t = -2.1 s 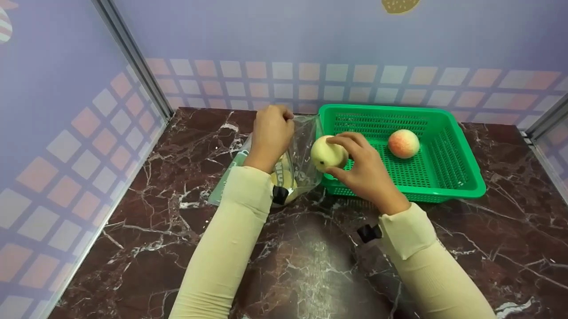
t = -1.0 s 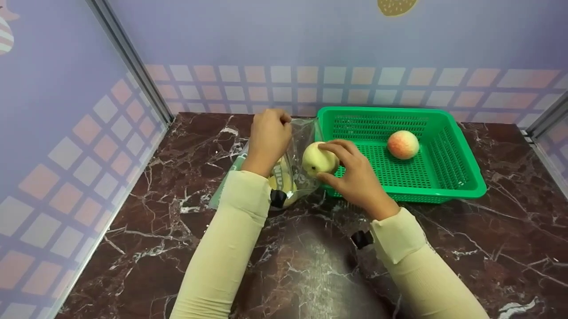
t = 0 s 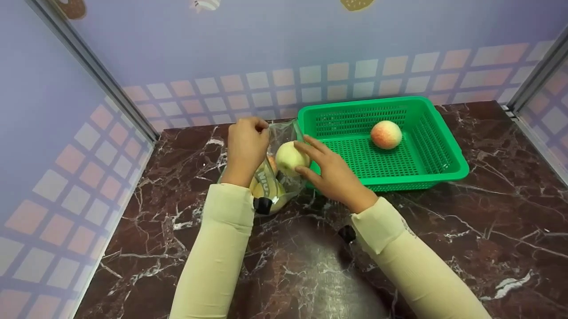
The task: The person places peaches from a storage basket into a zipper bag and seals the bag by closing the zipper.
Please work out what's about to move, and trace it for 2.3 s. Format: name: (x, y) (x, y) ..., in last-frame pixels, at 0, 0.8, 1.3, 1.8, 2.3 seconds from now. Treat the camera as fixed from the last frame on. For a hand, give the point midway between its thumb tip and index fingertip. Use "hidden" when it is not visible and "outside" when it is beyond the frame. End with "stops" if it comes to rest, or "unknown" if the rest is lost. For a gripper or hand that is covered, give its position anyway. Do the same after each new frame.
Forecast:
right hand: (292, 153) (306, 152) (325, 140) (343, 124) (354, 113)

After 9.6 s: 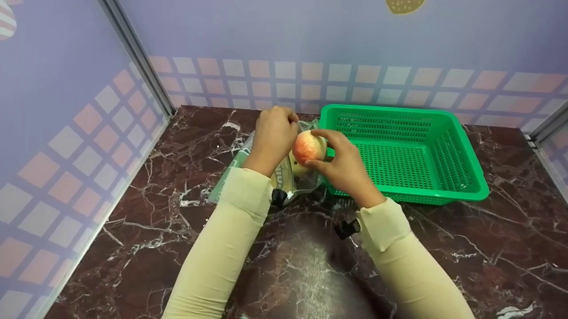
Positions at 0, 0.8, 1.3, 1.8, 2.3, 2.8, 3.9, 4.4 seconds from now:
red and yellow peach: (310, 148) (301, 174) stops
left hand: (293, 119) (288, 117) (287, 117) (287, 118) (287, 120) (287, 123) (290, 129) (283, 153)
right hand: (305, 144) (302, 141) (307, 138) (310, 129) (309, 124) (304, 120) (312, 120) (313, 120)

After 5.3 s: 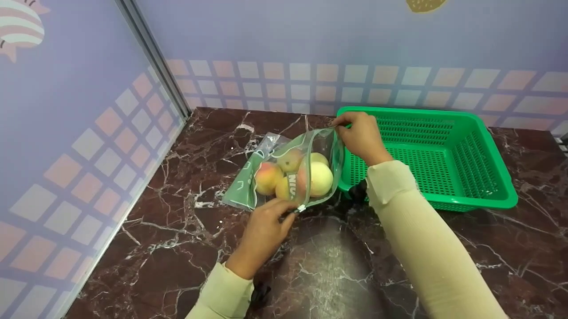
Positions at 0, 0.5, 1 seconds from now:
red and yellow peach: (316, 179) (306, 176) (283, 155)
clear zipper bag: (288, 173) (285, 168) (282, 154)
left hand: (294, 205) (276, 192) (238, 164)
right hand: (331, 122) (332, 118) (335, 108)

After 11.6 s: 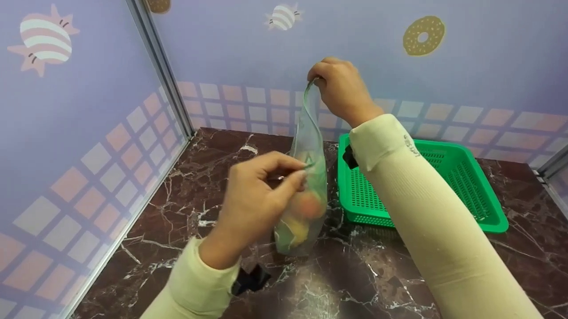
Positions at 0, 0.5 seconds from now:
left hand: (304, 170) (325, 178)

